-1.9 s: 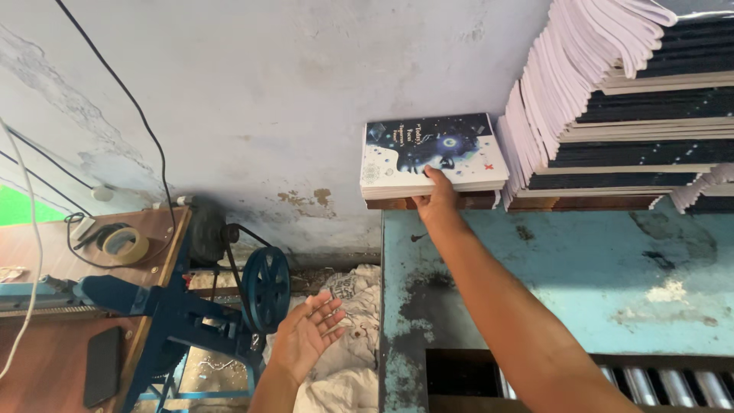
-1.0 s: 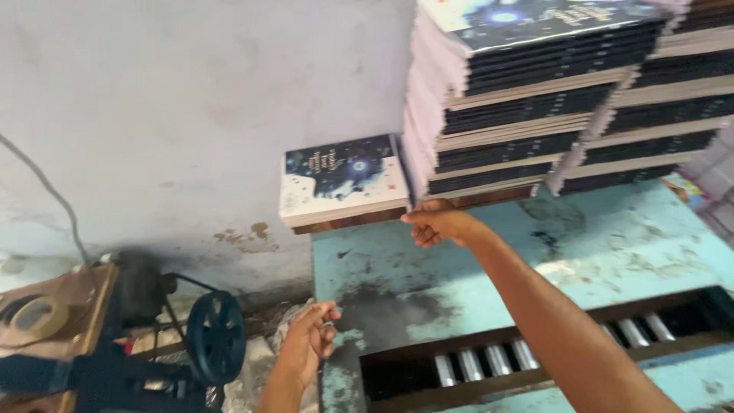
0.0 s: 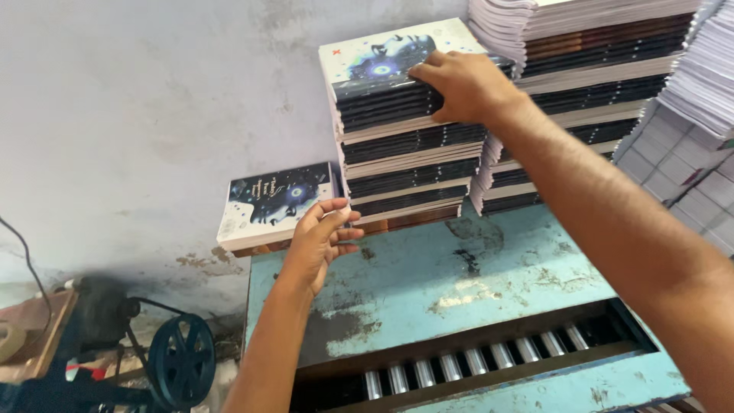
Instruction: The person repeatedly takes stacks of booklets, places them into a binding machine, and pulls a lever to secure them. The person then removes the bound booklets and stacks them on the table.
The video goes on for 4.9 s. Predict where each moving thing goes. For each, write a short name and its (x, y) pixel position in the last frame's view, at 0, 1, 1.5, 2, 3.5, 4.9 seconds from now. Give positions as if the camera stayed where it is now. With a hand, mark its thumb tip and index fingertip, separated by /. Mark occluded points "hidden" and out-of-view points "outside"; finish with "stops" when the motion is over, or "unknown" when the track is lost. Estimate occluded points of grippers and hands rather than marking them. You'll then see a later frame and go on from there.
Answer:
bundle of blue and white face-cover booklets: (407, 69) (412, 96) (434, 162) (442, 269) (446, 269) (556, 313)
left hand: (343, 211)/(345, 203) (345, 116)/(350, 126) (373, 210)/(360, 193) (392, 310)/(382, 284) (425, 276)/(417, 252) (524, 340)/(504, 319)
right hand: (434, 117)/(411, 68) (470, 78)/(508, 54) (506, 202)/(491, 166) (493, 285)/(485, 254) (499, 281)/(491, 263) (622, 325)/(607, 291)

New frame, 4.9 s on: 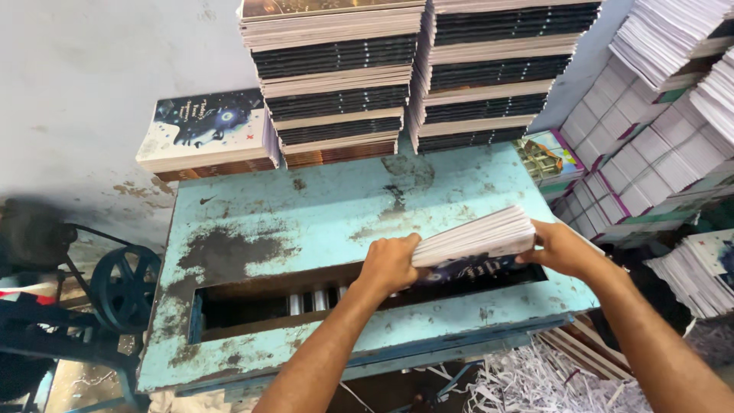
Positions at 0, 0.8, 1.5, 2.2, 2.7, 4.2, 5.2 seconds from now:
bundle of blue and white face-cover booklets: (468, 250) (453, 256) (435, 262) (407, 266) (408, 269) (401, 271) (402, 273)
left hand: (428, 271)/(413, 251) (430, 271)/(418, 250) (406, 277)/(404, 257) (382, 293)/(372, 263) (386, 300)/(373, 261) (370, 285)/(369, 260) (368, 283)/(369, 259)
right hand: (521, 260)/(515, 230) (485, 260)/(474, 227) (460, 273)/(457, 246) (435, 278)/(430, 246) (436, 279)/(428, 245) (424, 378)/(417, 375) (390, 376)/(385, 378)

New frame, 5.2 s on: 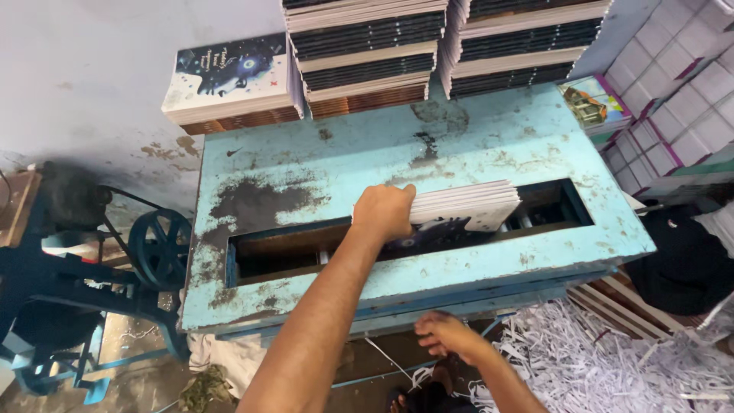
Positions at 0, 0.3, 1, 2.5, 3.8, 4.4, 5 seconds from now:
right hand: (422, 322)/(417, 325) (438, 266)/(434, 267) (425, 234)/(419, 197) (421, 232)/(428, 202) stops

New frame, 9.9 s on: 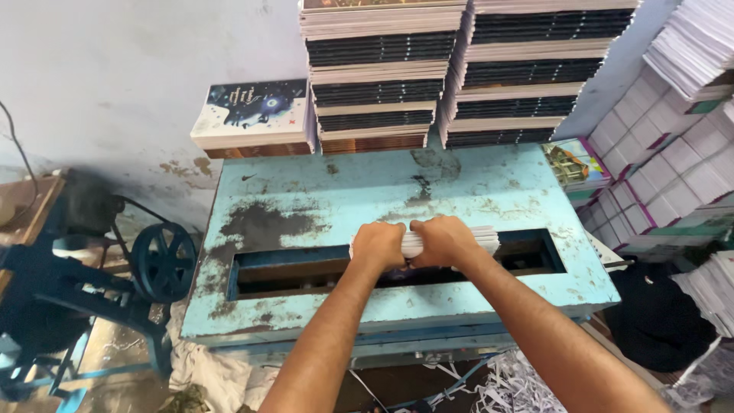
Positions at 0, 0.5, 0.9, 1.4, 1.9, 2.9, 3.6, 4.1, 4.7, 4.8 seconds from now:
bundle of blue and white face-cover booklets: (422, 247) (431, 249) (432, 248) (432, 247) (425, 244) (309, 173) (206, 107) (242, 99) (239, 91) (237, 95)
left hand: (401, 266)/(397, 240) (406, 267)/(401, 243) (407, 266)/(401, 242) (408, 268)/(400, 243) (405, 265)/(398, 242) (285, 185)/(290, 170) (115, 26)/(123, 35) (62, 60)/(79, 71) (150, 118)/(162, 126) (167, 128)/(177, 136)
right hand: (412, 264)/(420, 236) (419, 268)/(425, 237) (419, 267)/(425, 237) (419, 266)/(424, 237) (417, 266)/(420, 239) (353, 225)/(346, 218) (243, 146)/(245, 138) (255, 119)/(262, 124) (251, 111)/(249, 135) (249, 112)/(254, 142)

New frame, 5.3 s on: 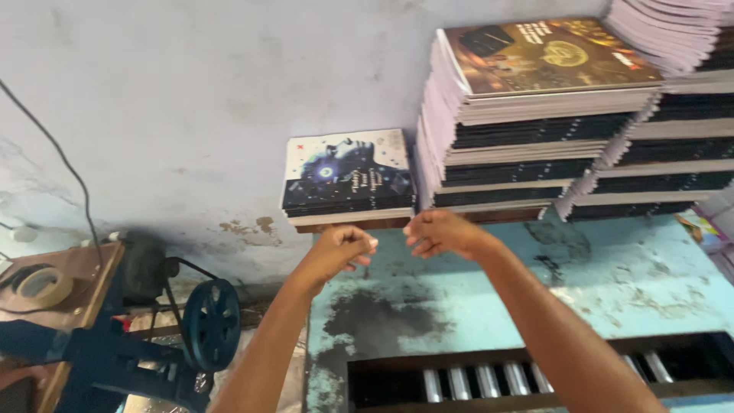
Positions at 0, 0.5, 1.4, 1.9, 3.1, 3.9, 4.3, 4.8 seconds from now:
bundle of brown and gold booklets: (545, 63) (545, 63) (522, 66) (557, 103) (551, 249) (532, 264) (544, 262) (531, 261)
left hand: (371, 241)/(369, 246) (452, 180)/(449, 176) (459, 196)/(453, 187) (495, 125)/(524, 94) (515, 255)/(516, 228) (480, 273)/(472, 235) (521, 264)/(500, 203) (531, 284)/(524, 240)
right hand: (410, 225)/(408, 230) (527, 162)/(552, 133) (530, 107)/(509, 65) (550, 156)/(539, 98) (646, 269)/(632, 225) (597, 276)/(598, 242) (604, 276)/(601, 251) (604, 296)/(594, 259)

